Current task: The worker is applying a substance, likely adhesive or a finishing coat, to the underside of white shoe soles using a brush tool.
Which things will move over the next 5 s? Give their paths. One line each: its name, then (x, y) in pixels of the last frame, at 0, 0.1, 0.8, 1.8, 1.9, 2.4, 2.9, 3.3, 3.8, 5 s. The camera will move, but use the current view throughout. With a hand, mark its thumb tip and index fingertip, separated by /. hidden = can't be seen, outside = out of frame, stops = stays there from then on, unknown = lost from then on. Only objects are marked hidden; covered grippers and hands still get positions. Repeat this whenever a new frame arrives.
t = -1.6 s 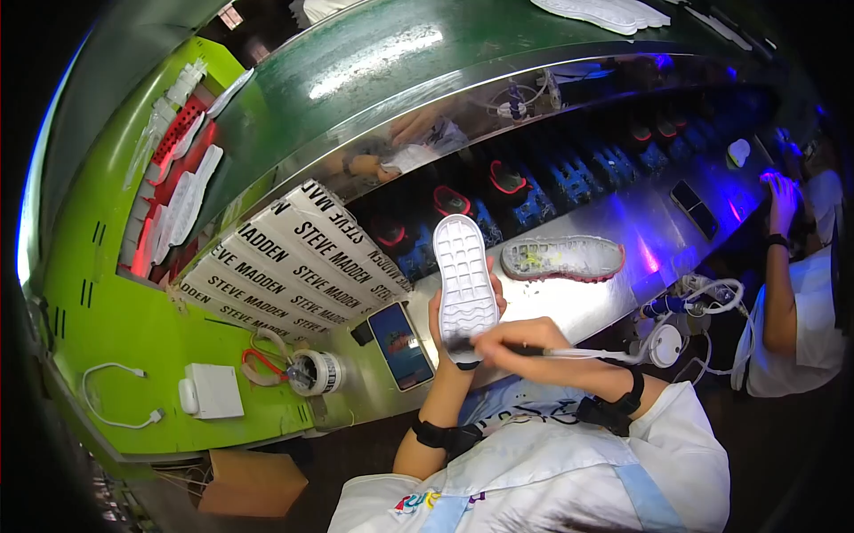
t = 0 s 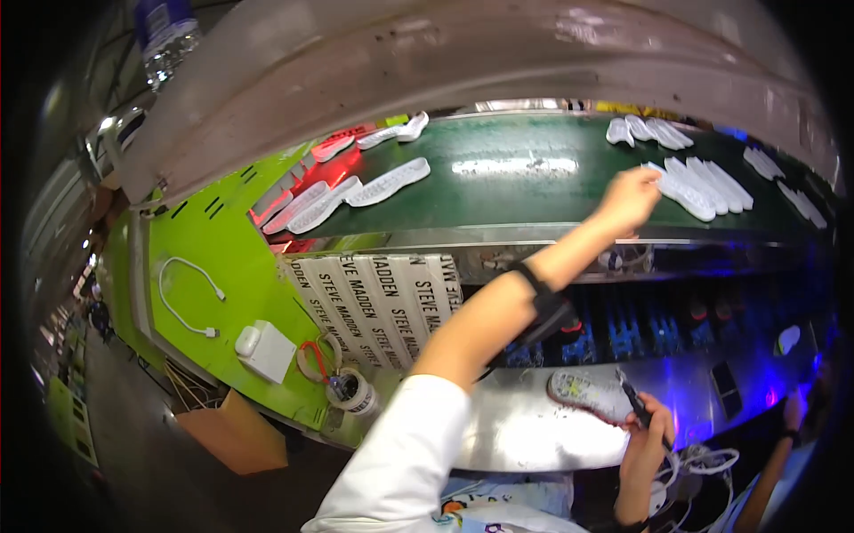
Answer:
black brush with feed tube: (640, 410) (639, 415) (634, 413) (498, 456) (511, 439) (541, 466) (513, 444) (539, 455) (556, 448) (660, 422)
white shoe sole: (682, 192) (667, 188) (656, 196) (501, 388) (498, 383) (509, 441) (518, 392) (520, 377) (559, 406) (357, 201)
white shoe sole: (699, 187) (699, 187) (699, 187) (699, 187) (699, 187) (699, 187) (699, 187) (699, 187) (699, 187) (651, 175)
left hand: (662, 190)/(657, 189) (671, 191)/(665, 170) (652, 195)/(640, 192) (476, 390)/(512, 385) (474, 383)/(510, 382) (530, 409)/(533, 433) (495, 392)/(528, 374) (499, 373)/(538, 365) (549, 391)/(565, 406) (687, 210)/(676, 195)
right hand: (658, 412)/(649, 406) (644, 420)/(648, 407) (629, 415)/(634, 405) (489, 464)/(487, 450) (505, 447)/(503, 434) (543, 471)/(532, 464) (506, 452)/(505, 439) (524, 456)/(518, 458) (541, 454)/(536, 452) (660, 429)/(665, 416)

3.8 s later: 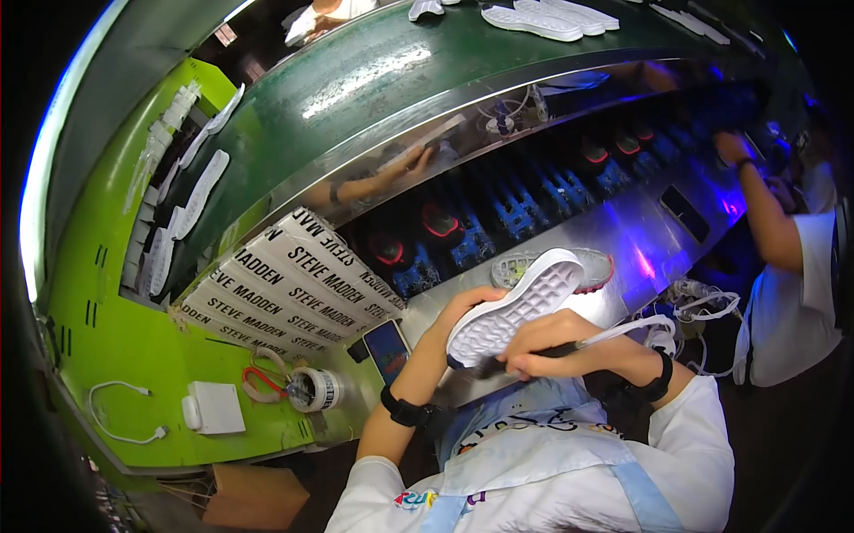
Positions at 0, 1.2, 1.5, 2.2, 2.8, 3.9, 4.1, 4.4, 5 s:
black brush with feed tube: (534, 354) (636, 279) (623, 278) (515, 306) (513, 310) (529, 394) (528, 343) (488, 384) (519, 378)
white shoe sole: (514, 308) (187, 212) stops
white shoe sole: (531, 24) (513, 23) (495, 31) (492, 342) (478, 343) (483, 367) (480, 326) (463, 324) (480, 313)
left hand: (496, 293)/(523, 300) (570, 49)/(552, 38) (467, 40)/(461, 39) (405, 385)/(406, 375) (441, 358)/(465, 340) (502, 335)/(509, 353) (444, 314)/(478, 298) (442, 332)/(473, 302) (452, 309)/(504, 302)
right hand: (521, 369)/(515, 368) (639, 286)/(638, 271) (628, 295)/(628, 273) (528, 313)/(519, 298) (521, 318)/(512, 298) (529, 398)/(512, 397) (531, 358)/(517, 343) (484, 390)/(469, 380) (506, 386)/(501, 387)

